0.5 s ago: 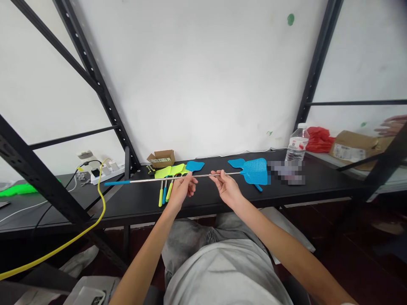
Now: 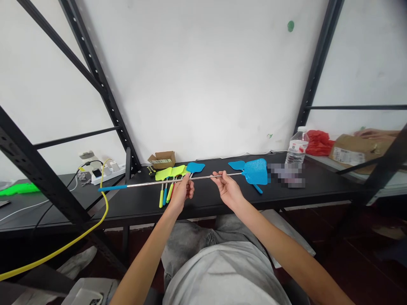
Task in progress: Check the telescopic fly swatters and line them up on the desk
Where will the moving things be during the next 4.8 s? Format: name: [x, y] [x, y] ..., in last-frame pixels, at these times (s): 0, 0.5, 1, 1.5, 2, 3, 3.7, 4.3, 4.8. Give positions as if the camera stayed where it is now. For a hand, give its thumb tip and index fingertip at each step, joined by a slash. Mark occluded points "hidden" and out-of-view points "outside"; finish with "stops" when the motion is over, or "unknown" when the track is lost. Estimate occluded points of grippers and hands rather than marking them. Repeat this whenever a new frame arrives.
blue telescopic fly swatter: [189, 179] [186, 180] [187, 181] [191, 183] [201, 180] [212, 179] [191, 182] [191, 184] [191, 186]
left hand: [190, 174]/[192, 188] [183, 176]/[183, 187] [186, 180]/[186, 187] [192, 181]/[195, 188] [188, 178]/[190, 189] [190, 181]/[189, 188] [187, 179]/[184, 189] [175, 177]/[177, 191] [168, 178]/[174, 191]
right hand: [222, 171]/[221, 174] [224, 171]/[221, 173] [222, 173]/[219, 174] [216, 177]/[212, 179] [222, 174]/[219, 175] [221, 175]/[217, 177] [225, 172]/[218, 175] [243, 171]/[234, 168] [246, 171]/[235, 168]

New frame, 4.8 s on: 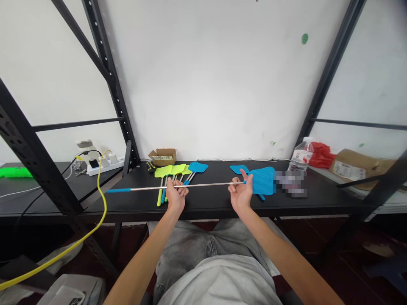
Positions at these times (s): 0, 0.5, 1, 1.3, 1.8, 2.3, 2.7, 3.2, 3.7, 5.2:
blue telescopic fly swatter: [194, 186] [194, 186] [191, 186] [191, 190] [190, 183] [191, 185] [214, 178] [220, 178] [218, 179] [232, 176]
left hand: [171, 175]/[176, 190] [179, 177]/[178, 190] [188, 178]/[187, 192] [196, 180]/[195, 197] [186, 177]/[186, 192] [195, 179]/[194, 194] [187, 177]/[187, 190] [191, 179]/[189, 193] [192, 180]/[191, 193] [195, 180]/[194, 195]
right hand: [252, 175]/[240, 171] [249, 176]/[238, 178] [239, 176]/[227, 179] [231, 179]/[218, 182] [224, 177]/[216, 176] [233, 172]/[228, 171] [257, 164]/[249, 163] [263, 163]/[256, 162] [258, 164]/[250, 163] [265, 164]/[256, 163]

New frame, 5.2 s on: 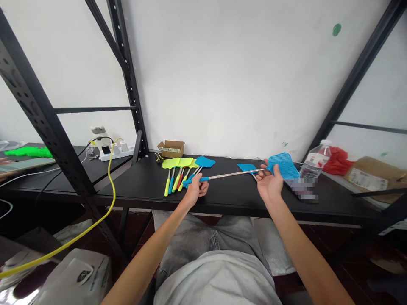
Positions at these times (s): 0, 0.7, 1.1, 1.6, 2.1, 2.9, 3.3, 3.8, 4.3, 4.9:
blue telescopic fly swatter: [241, 173] [240, 174] [234, 176] [234, 176] [231, 177] [227, 180] [227, 181] [229, 180] [245, 173] [243, 181]
left hand: [203, 174]/[201, 188] [200, 173]/[199, 187] [203, 174]/[201, 188] [204, 175]/[202, 189] [206, 176]/[205, 190] [209, 177]/[207, 193] [211, 177]/[208, 193] [213, 179]/[210, 193] [221, 185]/[213, 196] [222, 187]/[213, 197]
right hand: [277, 164]/[267, 162] [276, 165]/[265, 162] [264, 167]/[254, 165] [263, 168]/[253, 165] [254, 171]/[244, 168] [245, 174]/[236, 171] [244, 174]/[236, 172] [223, 180]/[219, 180] [240, 171]/[238, 174] [242, 181]/[242, 176]

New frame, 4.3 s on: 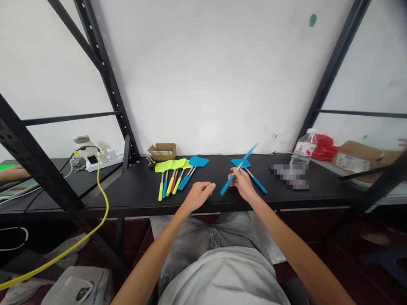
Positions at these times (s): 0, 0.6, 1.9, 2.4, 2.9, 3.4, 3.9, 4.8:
blue telescopic fly swatter: [238, 169] [238, 177] [237, 175] [243, 173] [243, 172] [245, 172] [249, 173] [249, 173]
left hand: [214, 184]/[208, 195] [216, 186]/[208, 197] [216, 187]/[206, 197] [216, 187]/[206, 196] [217, 187]/[207, 197] [217, 187]/[208, 197] [217, 187]/[207, 197] [199, 185]/[199, 185]
right hand: [233, 168]/[231, 170] [236, 177]/[236, 172] [237, 182]/[236, 174] [246, 178]/[245, 176] [245, 178]/[243, 174] [247, 176]/[246, 177] stops

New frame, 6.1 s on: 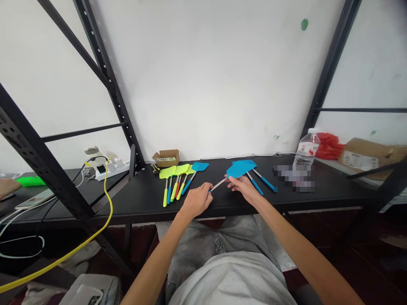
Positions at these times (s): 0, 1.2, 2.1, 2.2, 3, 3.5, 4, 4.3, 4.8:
blue telescopic fly swatter: [220, 183] [224, 183] [227, 182] [227, 181] [228, 181] [228, 179] [225, 180] [226, 183] [227, 179]
left hand: [210, 193]/[212, 190] [217, 191]/[219, 194] [217, 192]/[216, 193] [216, 192]/[216, 191] [218, 190]/[217, 193] [212, 188]/[211, 187] [211, 187]/[211, 184] [214, 190]/[214, 186] [215, 188]/[214, 185]
right hand: [229, 177]/[225, 177] [231, 177]/[229, 179] [235, 173]/[233, 176] [235, 173]/[233, 176] [233, 174]/[230, 178] [241, 170]/[238, 174] [230, 176]/[224, 178] [224, 182]/[219, 185] [231, 175]/[227, 178]

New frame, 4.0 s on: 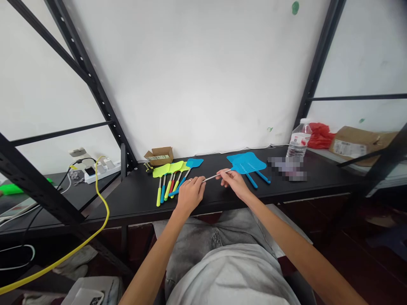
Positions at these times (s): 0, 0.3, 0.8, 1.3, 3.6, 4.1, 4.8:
right hand: [222, 171]/[218, 174] [217, 178]/[212, 181] [224, 170]/[221, 174] [229, 166]/[224, 172] unknown

